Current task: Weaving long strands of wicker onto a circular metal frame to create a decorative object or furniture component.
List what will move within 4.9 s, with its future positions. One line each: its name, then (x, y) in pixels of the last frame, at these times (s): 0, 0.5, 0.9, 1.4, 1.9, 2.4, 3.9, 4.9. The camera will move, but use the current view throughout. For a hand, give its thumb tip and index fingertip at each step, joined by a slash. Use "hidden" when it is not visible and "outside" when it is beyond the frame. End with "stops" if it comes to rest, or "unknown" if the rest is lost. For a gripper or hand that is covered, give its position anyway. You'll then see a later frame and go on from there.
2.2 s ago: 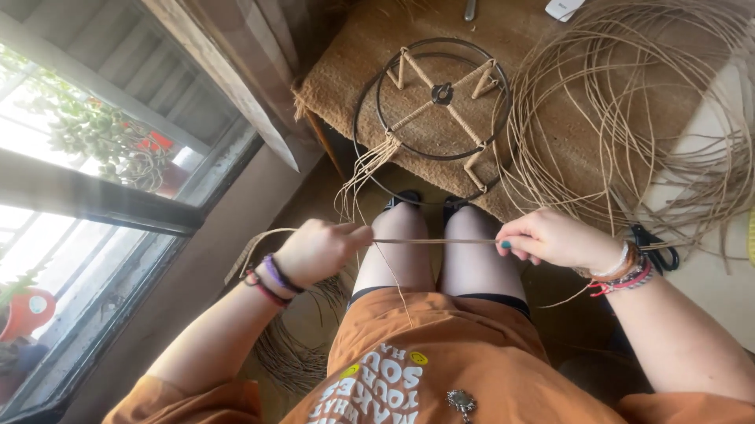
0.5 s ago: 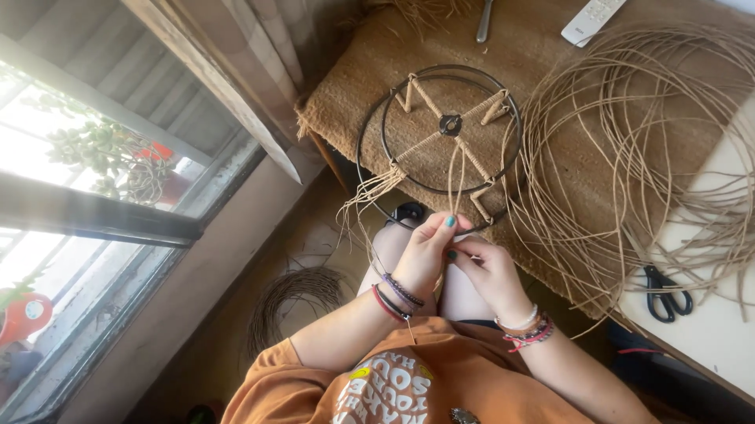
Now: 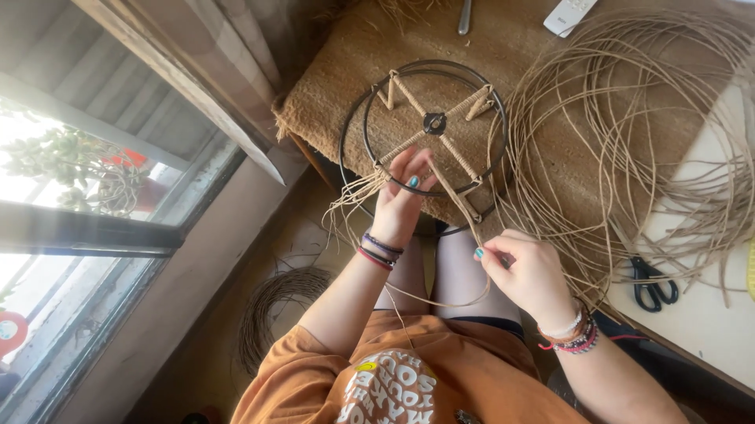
long tan wicker strand: (474, 230) (465, 215) (452, 226) (466, 217) (459, 196) (448, 229) (416, 222) (409, 229)
left hand: (416, 177)/(410, 143) (413, 198)/(426, 200) (449, 215)/(452, 212) (444, 205)/(439, 209) (444, 198)/(441, 204) (434, 193)/(430, 200) (412, 218)/(420, 206) (404, 249)/(419, 247)
right hand: (482, 254)/(484, 262) (468, 223)/(457, 228) (449, 220)/(460, 215) (475, 225)/(460, 197) (445, 250)/(445, 243) (456, 285)/(458, 291) (426, 164)/(411, 159) (407, 190)/(425, 174)

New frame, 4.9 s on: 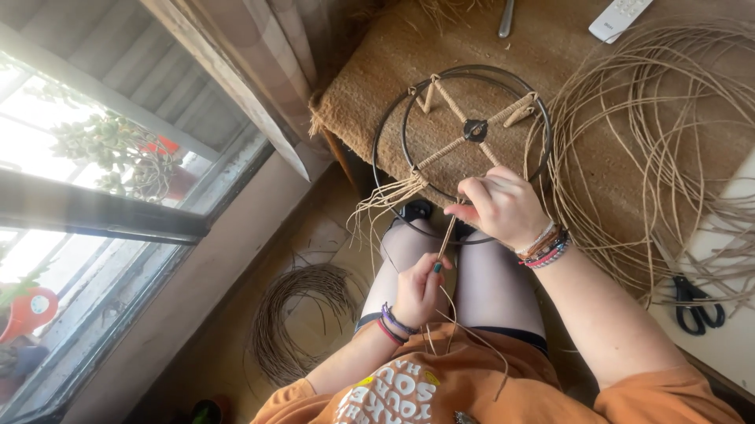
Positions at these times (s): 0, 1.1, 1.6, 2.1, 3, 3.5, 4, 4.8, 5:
long tan wicker strand: (444, 247) (430, 219) (407, 225) (406, 230) (389, 225) (403, 261) (447, 267) hidden hidden
long tan wicker strand: hidden hidden hidden hidden hidden hidden (638, 268) (580, 321) (622, 380)
left hand: (435, 266)/(451, 265) (424, 220)/(437, 234) (410, 209)/(421, 223) (415, 215)/(426, 226) (407, 207)/(413, 212) (406, 226)/(413, 222) (550, 261)/(559, 261) (480, 193)/(511, 194) (467, 224)/(489, 233)
right hand: (449, 209)/(467, 193) (445, 196)/(450, 189) (445, 195)/(442, 177) (441, 192)/(444, 176) (430, 195)/(439, 180) (537, 246)/(537, 227) (634, 277)/(651, 274) outside (683, 301)/(682, 294)

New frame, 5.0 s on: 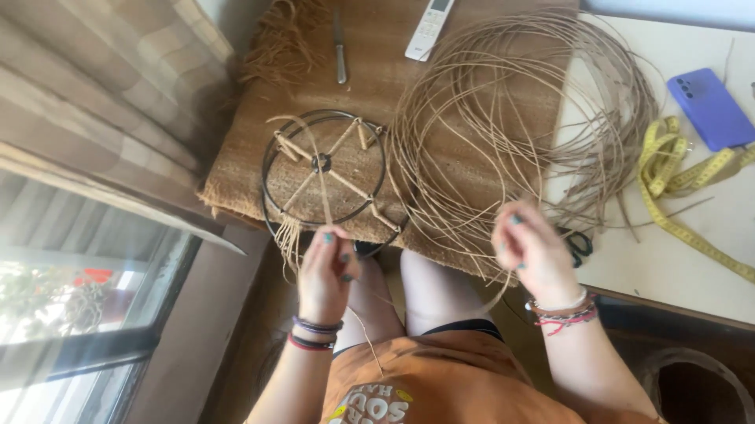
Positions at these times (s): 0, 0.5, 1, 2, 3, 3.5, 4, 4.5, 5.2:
long tan wicker strand: (490, 304) (400, 267) (347, 270) (350, 287) (376, 301) (373, 291) (342, 254) (356, 256) (378, 240)
left hand: (324, 234)/(342, 234) (402, 284)/(411, 297) (288, 257)/(311, 241) (289, 258)/(305, 261) (373, 333)/(355, 317) (362, 313)/(355, 282) (331, 237)/(348, 244) (313, 224)/(336, 230) (328, 205)/(333, 201)
right hand: (512, 220)/(506, 215) (410, 223)/(386, 208) (370, 280)/(361, 290) (400, 304)/(374, 292) (394, 288)/(402, 296) (393, 275)/(402, 278) (358, 267)/(343, 257) (379, 260)/(369, 276) (387, 252)/(383, 263)

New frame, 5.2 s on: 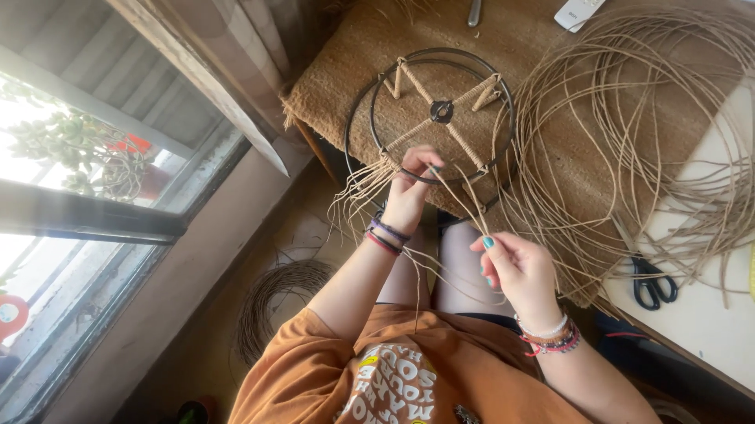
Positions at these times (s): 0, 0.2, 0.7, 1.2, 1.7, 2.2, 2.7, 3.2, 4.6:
circular metal frame: (441, 111) (441, 111) (441, 111) (441, 111) (441, 111) (441, 111) (441, 111) (425, 110) (428, 103)
long tan wicker strand: (481, 224) (470, 223) (453, 226) (470, 238) (450, 216) (443, 216) (420, 212) (416, 212) (421, 203)
left hand: (442, 168)/(445, 166) (427, 199)/(457, 209) (451, 206)/(448, 207) (437, 199)/(439, 201) (427, 189)/(429, 193) (430, 199)/(431, 202) (416, 201)/(420, 205) (408, 217)/(421, 214) (412, 202)/(428, 207)
right hand: (488, 240)/(476, 249) (473, 228)/(460, 235) (454, 224)/(448, 209) (449, 222)/(441, 213) (475, 260)/(451, 248) (463, 221)/(441, 212) (441, 297)/(431, 296) (415, 153)/(409, 145) (421, 174)/(419, 166)

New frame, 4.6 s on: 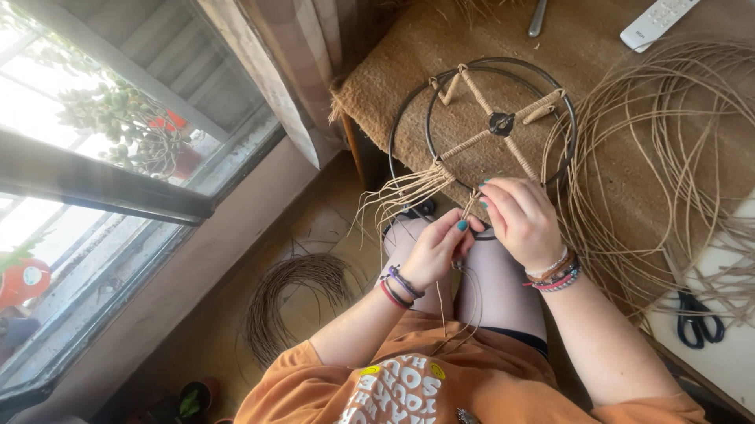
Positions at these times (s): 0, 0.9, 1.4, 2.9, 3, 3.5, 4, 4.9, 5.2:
long tan wicker strand: (462, 220) (454, 217) (432, 221) (399, 241) (420, 250) (420, 250) hidden hidden hidden
long tan wicker strand: hidden hidden hidden hidden hidden (684, 275) (654, 284) (623, 312) (509, 300)
left hand: (462, 222)/(479, 230) (451, 217)/(467, 230) (437, 203)/(453, 219) (412, 214)/(415, 206) (432, 224)/(432, 210) (603, 294)/(622, 289) (598, 191)/(635, 187) (465, 315)/(470, 315) (517, 289)/(518, 296)
right hand: (482, 196)/(479, 187) (478, 195)/(472, 178) (470, 184)/(467, 165) (491, 226)/(495, 197) (543, 250)/(546, 225) (692, 276)/(698, 275) (688, 307)/(689, 310) (663, 247)/(647, 239) (511, 330)/(506, 354)

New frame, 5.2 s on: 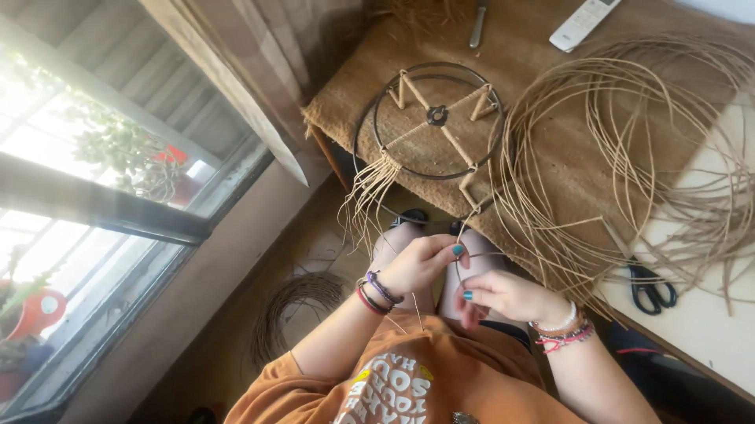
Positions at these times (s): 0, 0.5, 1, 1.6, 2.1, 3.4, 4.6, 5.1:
long tan wicker strand: (458, 265) (469, 268) (511, 321) (482, 250) (496, 259) (455, 252) (453, 268) (464, 270)
left hand: (459, 251)/(464, 260) (427, 301)/(419, 305) (433, 284)/(447, 281) (322, 199)/(334, 194) (390, 207)/(415, 212) (409, 182)/(424, 202) (394, 271)/(406, 264) (462, 274)/(456, 283)
right hand: (463, 294)/(461, 317) (532, 201)/(504, 195) (497, 232)/(483, 240) (514, 242)/(505, 255) (535, 235)/(529, 225) (474, 265)/(460, 267) (521, 264)/(518, 278) (478, 266)/(482, 279)

